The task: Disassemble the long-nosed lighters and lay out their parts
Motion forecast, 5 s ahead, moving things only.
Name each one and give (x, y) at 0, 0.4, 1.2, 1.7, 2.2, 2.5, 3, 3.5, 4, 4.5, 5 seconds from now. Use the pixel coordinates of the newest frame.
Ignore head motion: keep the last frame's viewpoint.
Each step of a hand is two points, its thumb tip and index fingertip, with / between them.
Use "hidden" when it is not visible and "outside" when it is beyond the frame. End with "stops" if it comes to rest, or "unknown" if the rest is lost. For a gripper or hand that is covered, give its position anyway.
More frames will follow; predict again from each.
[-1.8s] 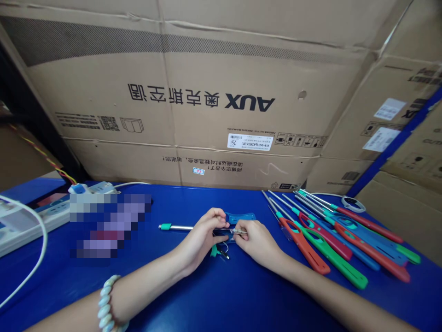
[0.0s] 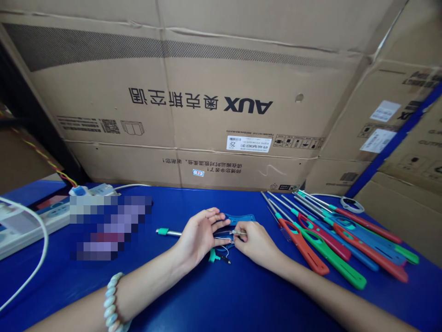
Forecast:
left hand: (217, 213)/(218, 211) (220, 214)/(220, 212) (216, 212)/(218, 211) (213, 210)/(218, 211) (218, 212)/(220, 212) (228, 233)/(230, 239) (231, 241)/(227, 245) (228, 237)/(227, 246) (227, 235)/(226, 244) (230, 240)/(228, 245) (223, 239)/(228, 243)

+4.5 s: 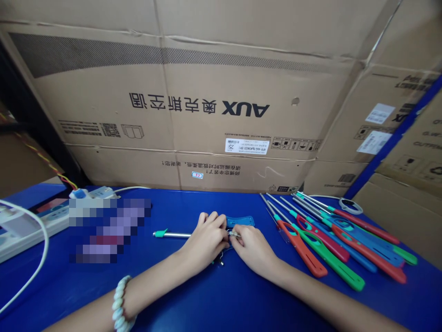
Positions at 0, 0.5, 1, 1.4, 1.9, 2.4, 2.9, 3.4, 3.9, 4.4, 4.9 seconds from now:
metal lighter nozzle tube with green tip: (179, 235) (178, 235) (176, 233) (176, 234) (177, 232) (177, 232) (166, 232) (164, 233) (166, 233) stops
left hand: (228, 242)/(226, 247) (221, 241)/(226, 245) (220, 238)/(223, 240) (219, 233)/(223, 238) (226, 238)/(224, 242) (225, 236)/(223, 242) (212, 221)/(216, 226) (206, 215)/(212, 221) (206, 217)/(211, 222) (208, 221)/(212, 228) (210, 223)/(214, 227)
right hand: (234, 236)/(234, 244) (235, 237)/(234, 245) (234, 235)/(233, 239) (233, 235)/(232, 239) (233, 233)/(233, 238) (232, 234)/(232, 238) (233, 233)/(231, 234) (235, 232)/(230, 231) (238, 231)/(232, 227) (234, 230)/(228, 221) (235, 231)/(231, 228)

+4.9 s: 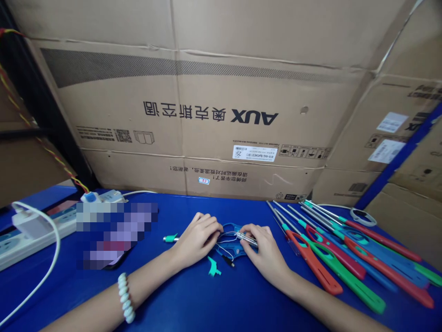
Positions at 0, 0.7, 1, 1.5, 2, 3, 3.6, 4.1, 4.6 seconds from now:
metal lighter nozzle tube with green tip: (176, 239) (187, 240) (189, 240) (188, 240) (186, 241) stops
small black piezo igniter with wire: (230, 263) (236, 260) (237, 256) (240, 250) (243, 243) (234, 249) (238, 240) stops
left hand: (219, 230)/(222, 236) (239, 252)/(238, 254) (241, 252)/(239, 257) (241, 245)/(242, 250) (245, 240)/(243, 244) (235, 246)/(234, 251) (236, 237)/(237, 243) (238, 241)/(238, 246) (237, 237)/(238, 243)
right hand: (244, 240)/(240, 236) (243, 241)/(239, 239) (246, 241)/(240, 239) (246, 239)/(242, 240) (247, 243)/(245, 245) (250, 235)/(250, 240) (243, 240)/(241, 245) (243, 243)/(239, 247) (247, 235)/(245, 238)

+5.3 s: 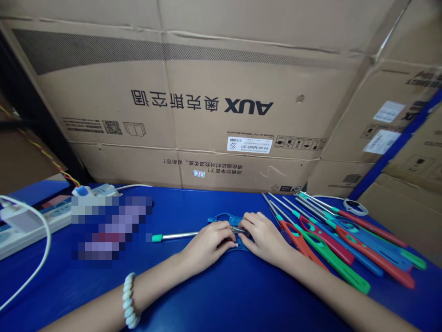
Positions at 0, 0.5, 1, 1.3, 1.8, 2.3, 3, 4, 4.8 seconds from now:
metal lighter nozzle tube with green tip: (180, 236) (167, 236) (200, 231) (195, 232) (197, 234) (197, 229) (202, 229) stops
clear lighter gas tank: (241, 231) (243, 234) (240, 231) (241, 231) (245, 236) (248, 228) (255, 216) (249, 241) (249, 238)
left hand: (235, 243)/(237, 246) (219, 220)/(221, 224) (208, 227)/(211, 232) (203, 234)/(209, 232) (209, 235)/(210, 239) (211, 228)/(211, 232) (215, 226)/(217, 225) (211, 236)/(215, 238) (209, 231)/(214, 233)
right hand: (241, 232)/(242, 234) (245, 235)/(244, 236) (245, 233)/(244, 235) (247, 233)/(246, 235) (253, 238)/(252, 239) (253, 231)/(252, 230) (258, 219)/(259, 220) (259, 244)/(254, 245) (257, 241)/(249, 241)

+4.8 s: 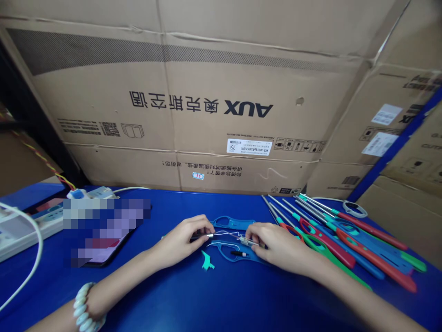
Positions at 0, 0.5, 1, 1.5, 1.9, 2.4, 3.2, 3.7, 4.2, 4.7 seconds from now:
clear lighter gas tank: (249, 242) (239, 233) (236, 234) (239, 227) (238, 226) (238, 227) (238, 230) (241, 236) stops
small black piezo igniter with wire: (238, 254) (238, 254) (236, 253) (247, 244) (246, 242) (247, 243) (248, 246) (243, 256) stops
right hand: (258, 246)/(250, 246) (248, 246)/(245, 254) (243, 253)/(242, 256) (251, 246)/(248, 250) (251, 244)/(247, 247) (251, 247)/(248, 249) (249, 249)/(248, 253) (253, 257)/(251, 260) stops

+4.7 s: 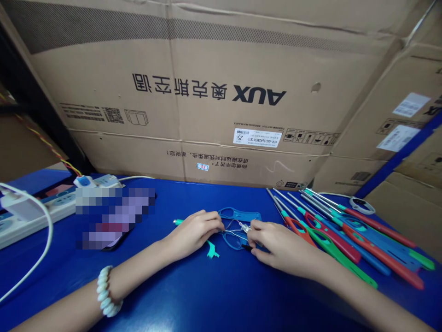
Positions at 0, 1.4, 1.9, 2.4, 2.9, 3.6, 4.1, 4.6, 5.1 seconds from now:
clear lighter gas tank: (247, 229) (246, 230) (247, 230) (247, 228) (251, 217) (250, 223) (249, 230) (252, 227) (256, 235)
small black piezo igniter with wire: (249, 247) (247, 247) (248, 248) (248, 252) (245, 260) stops
left hand: (221, 228)/(225, 233) (220, 233)/(224, 236) (221, 231)/(223, 237) (216, 232)/(217, 238) (214, 233)/(216, 237) (215, 232)/(217, 236) (216, 232)/(218, 236) (217, 232)/(218, 236) (214, 232)/(224, 232)
right hand: (255, 248)/(255, 252) (254, 249)/(254, 252) (254, 248)/(254, 252) (253, 248)/(257, 252) (258, 219)/(248, 217) (256, 222)/(250, 225) (254, 230)/(248, 232) (251, 229)/(250, 230) (253, 239)/(256, 238)

